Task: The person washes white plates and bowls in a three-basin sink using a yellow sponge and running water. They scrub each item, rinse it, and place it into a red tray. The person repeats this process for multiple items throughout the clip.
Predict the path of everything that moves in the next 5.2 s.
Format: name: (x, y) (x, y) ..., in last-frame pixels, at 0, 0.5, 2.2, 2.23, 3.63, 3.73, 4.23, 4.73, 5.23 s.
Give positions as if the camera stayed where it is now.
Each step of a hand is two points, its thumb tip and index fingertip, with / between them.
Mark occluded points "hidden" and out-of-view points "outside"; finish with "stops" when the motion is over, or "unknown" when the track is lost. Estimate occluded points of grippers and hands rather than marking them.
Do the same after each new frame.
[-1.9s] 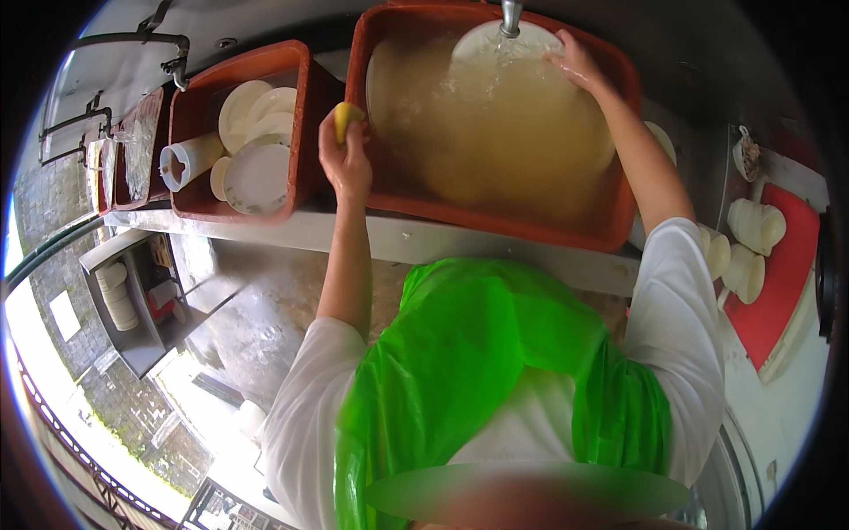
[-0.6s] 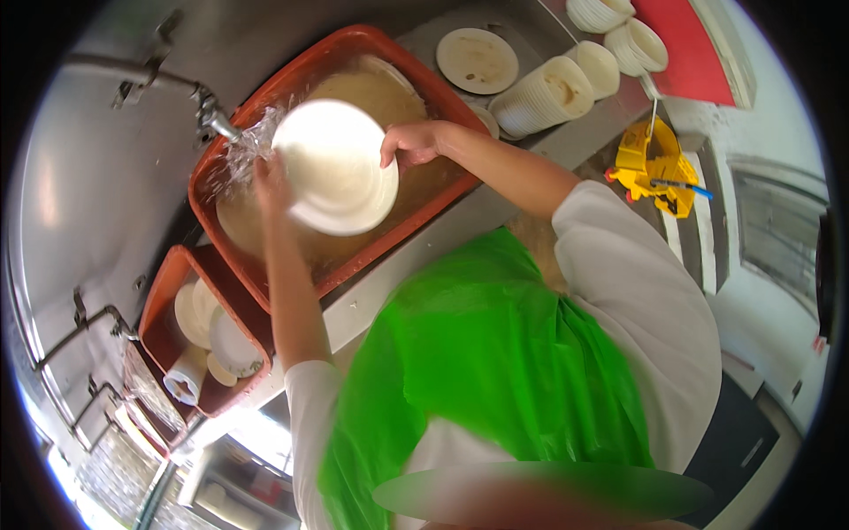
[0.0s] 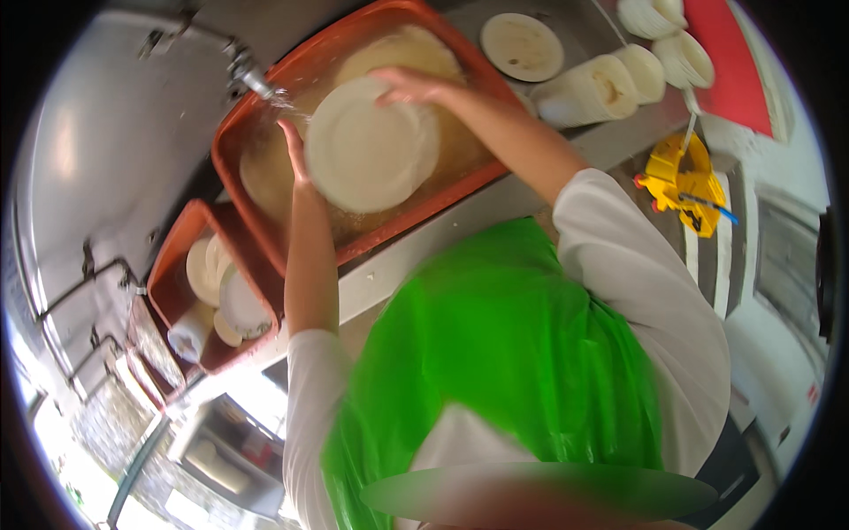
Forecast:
yellow sponge: hidden hidden (329, 91) (338, 82) hidden hidden (266, 278) (272, 147) (315, 108)
white plate: (371, 144) (257, 192) (229, 308) (229, 308) (229, 308) (229, 308) (229, 308) hidden hidden
white plate: hidden hidden (359, 145) (359, 156) (371, 123) (351, 131) (213, 275) (209, 326) (209, 326)
left hand: (300, 119)/(340, 107) (250, 202)/(243, 202) (354, 106)/(335, 84) (350, 98)/(330, 76) (357, 135)/(350, 131) (337, 143)/(331, 142) (237, 288)/(236, 280) (280, 152)/(274, 143) (324, 116)/(319, 106)
right hand: (379, 99)/(374, 74) (392, 69)/(379, 57) (444, 140)/(421, 132) (440, 154)/(418, 148) (401, 72)/(407, 53) (392, 75)/(395, 55) (393, 58)/(391, 54) (390, 38)/(391, 23) (477, 45)/(449, 41)

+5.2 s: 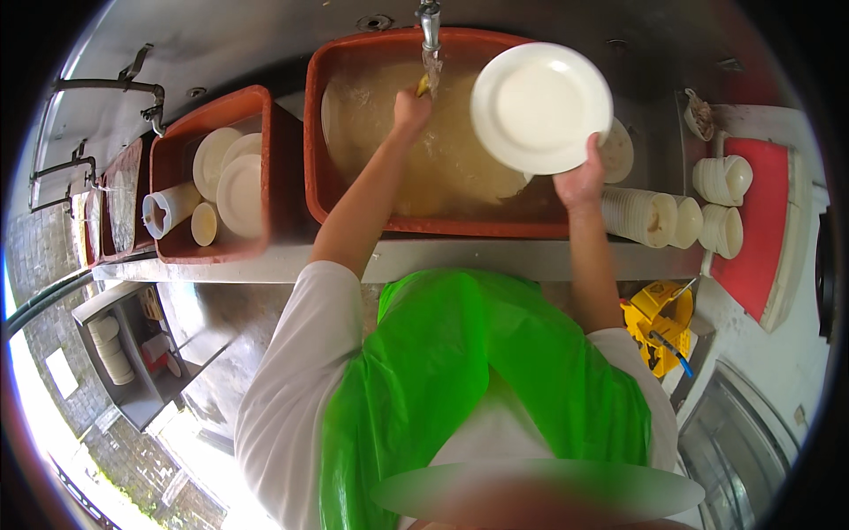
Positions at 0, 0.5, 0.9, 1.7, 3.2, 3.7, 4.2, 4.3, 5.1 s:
yellow sponge: (424, 85) (478, 115) (490, 130) hidden hidden (512, 124) hidden hidden hidden
white plate: (541, 107) (496, 117) (496, 106) (488, 136) (245, 204) stops
white plate: hidden hidden hidden hidden (416, 139) (483, 109) (486, 132) (445, 150) (291, 132)
left hand: (428, 97)/(427, 86) (475, 137)/(478, 105) (483, 152)/(481, 112) (448, 85)/(470, 93) (476, 129)/(480, 110) (503, 150)/(511, 122) (429, 121)/(471, 136) (429, 112)/(457, 118) (261, 163)/(265, 152)
right hand: (595, 131)/(574, 113) (560, 122)/(526, 107) (564, 115)/(533, 101) (505, 108)/(526, 90) (483, 139)/(460, 134) (518, 146)/(504, 129) (523, 112)/(533, 105) (485, 121)/(495, 108) (497, 114)/(504, 85)

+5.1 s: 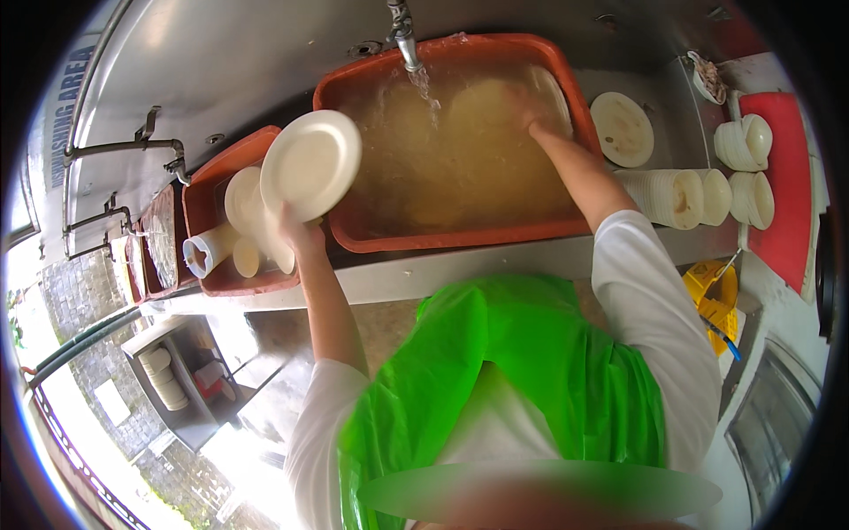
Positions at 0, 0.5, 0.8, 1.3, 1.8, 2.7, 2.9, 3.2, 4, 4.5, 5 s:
yellow sponge: hidden (382, 146) (420, 105) (477, 107) (413, 113) (343, 176) (332, 188) (316, 204) (402, 130) (399, 126) (449, 94)
white plate: (310, 166) (249, 201) stops
white plate: hidden (483, 103) (497, 99) (506, 141) (481, 147) (478, 152) (402, 132) (291, 169) (275, 243) stops
white plate: hidden hidden hidden hidden hidden hidden hidden hidden hidden (504, 116) (495, 152)
left hand: (286, 199)/(288, 188) (389, 154)/(386, 147) (429, 110)/(422, 99) (489, 122)/(480, 96) (430, 121)/(421, 110) (442, 132)/(437, 131) (375, 116)/(370, 114) (281, 204)/(286, 196) (406, 139)/(401, 129) (402, 138)/(397, 125) (451, 108)/(447, 86)
right hand: (508, 115)/(509, 84) (508, 79)/(503, 71) (532, 113)/(529, 95) (545, 169)/(534, 141) (539, 161)/(525, 149) (493, 100)/(507, 95) (498, 112)/(495, 109) (484, 150)/(485, 137) (492, 96)/(488, 94) (523, 79)/(519, 70) (539, 167)/(529, 146)

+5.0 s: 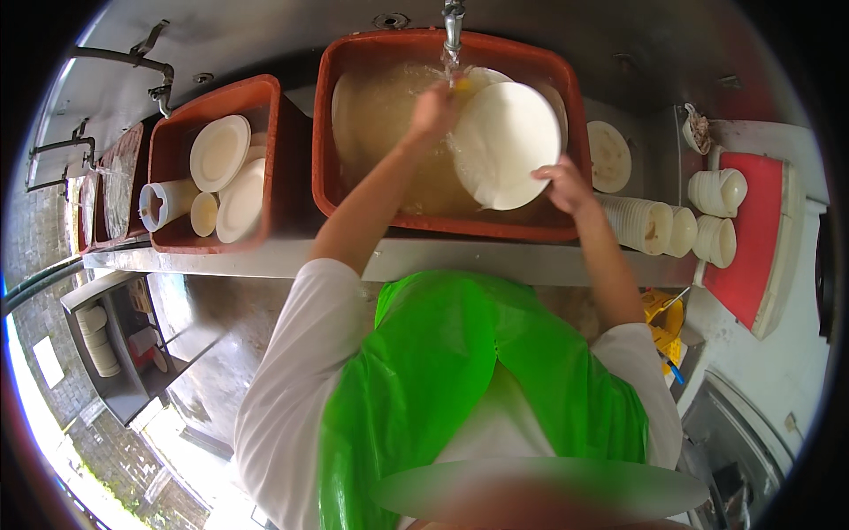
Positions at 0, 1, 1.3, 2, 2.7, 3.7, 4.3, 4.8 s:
yellow sponge: (459, 85) hidden hidden hidden hidden (522, 125) (416, 82) (267, 156)
white plate: (505, 146) (486, 141) (462, 159) (314, 112) (209, 155) stops
white plate: hidden hidden hidden hidden (558, 149) (460, 142) (445, 104) (228, 155)
left hand: (458, 98)/(460, 77) (456, 96)/(460, 95) (452, 95)/(482, 123) (276, 141)/(277, 137) (411, 123)/(410, 119) (512, 140)/(523, 116) (439, 91)/(417, 81) (243, 163)/(242, 161)
right hand: (532, 172)/(525, 151) (531, 149)/(524, 139) (493, 136)/(506, 120) (525, 124)/(524, 128) (555, 149)/(556, 131) (493, 162)/(474, 154) (522, 121)/(508, 121) (515, 133)/(505, 115)

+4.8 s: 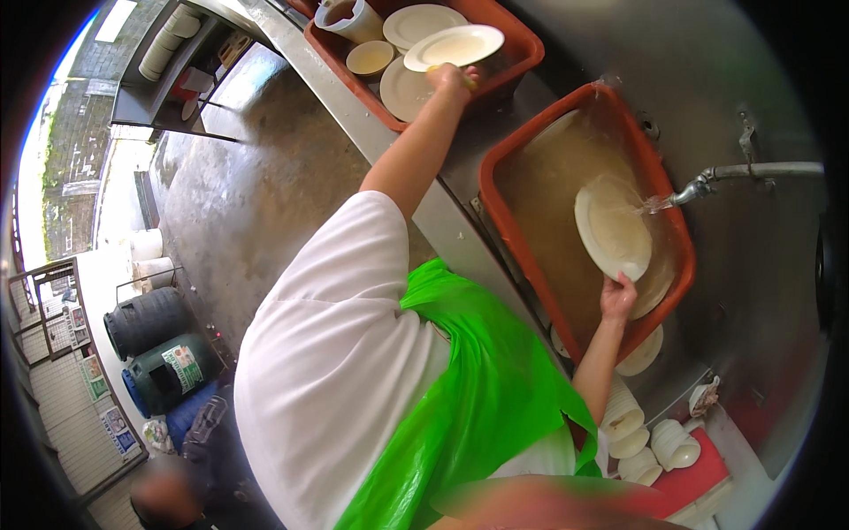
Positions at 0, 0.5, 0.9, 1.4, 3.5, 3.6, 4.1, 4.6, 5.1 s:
yellow sponge: (470, 82) (535, 131) (588, 181) (643, 249) hidden hidden hidden hidden hidden
white plate: (454, 48) (414, 29) (414, 29) (414, 29) hidden hidden hidden hidden hidden
white plate: (613, 232) (644, 305) (591, 250) (586, 242) (388, 37) stops
white plate: hidden (597, 159) (597, 159) (597, 159) (589, 223) (583, 219) (609, 236) (621, 218) (605, 229)
left hand: (452, 65)/(450, 63) (582, 170)/(586, 163) (648, 244)/(656, 236) (633, 274)/(650, 263) (616, 212)/(631, 200) (620, 217)/(635, 206) (605, 199)/(603, 186) (627, 221)/(640, 253) (617, 188)/(618, 200)
right hand: (621, 274)/(627, 256) (635, 335)/(648, 323) (609, 293)/(608, 263) (612, 285)/(612, 262) (615, 280)/(609, 252) (610, 273)/(605, 247) (627, 272)/(622, 258) (639, 239)/(641, 228) (626, 235)/(634, 223)

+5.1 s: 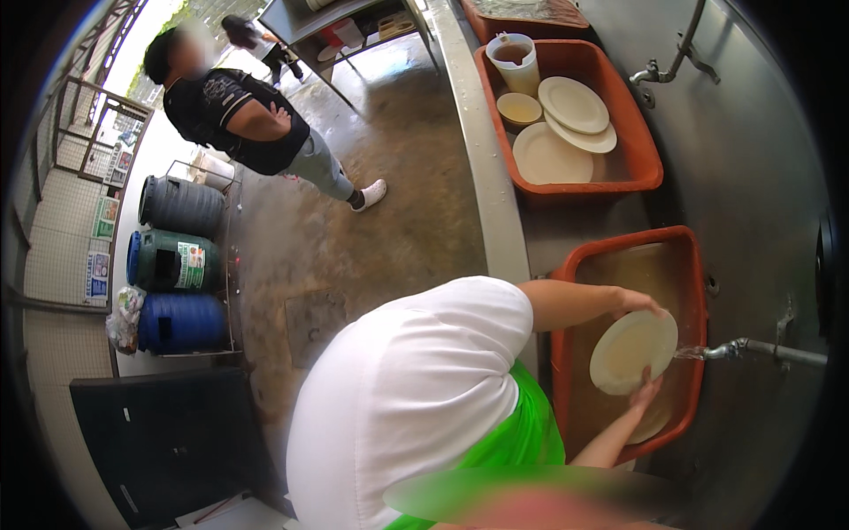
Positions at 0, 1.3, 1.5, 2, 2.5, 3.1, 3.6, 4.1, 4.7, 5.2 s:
yellow sponge: hidden hidden (613, 339) (611, 330) (605, 327) (604, 327) (607, 321) (608, 321) stops
white plate: (633, 351) (563, 102) stops
left hand: (661, 318)/(657, 329) (608, 301)/(627, 290) (596, 344)/(607, 338) (593, 333)/(604, 325) (590, 331)/(600, 323) (590, 332)/(599, 323) (591, 326)/(600, 318) stops
right hand: (647, 363)/(658, 356) (605, 400)/(608, 401) (624, 377)/(628, 377) (631, 344)/(634, 342) (640, 323)/(643, 321) (631, 289)/(640, 282) (630, 293)/(639, 286) (632, 296)/(642, 293) (627, 299)/(636, 295) (616, 303)/(620, 300)

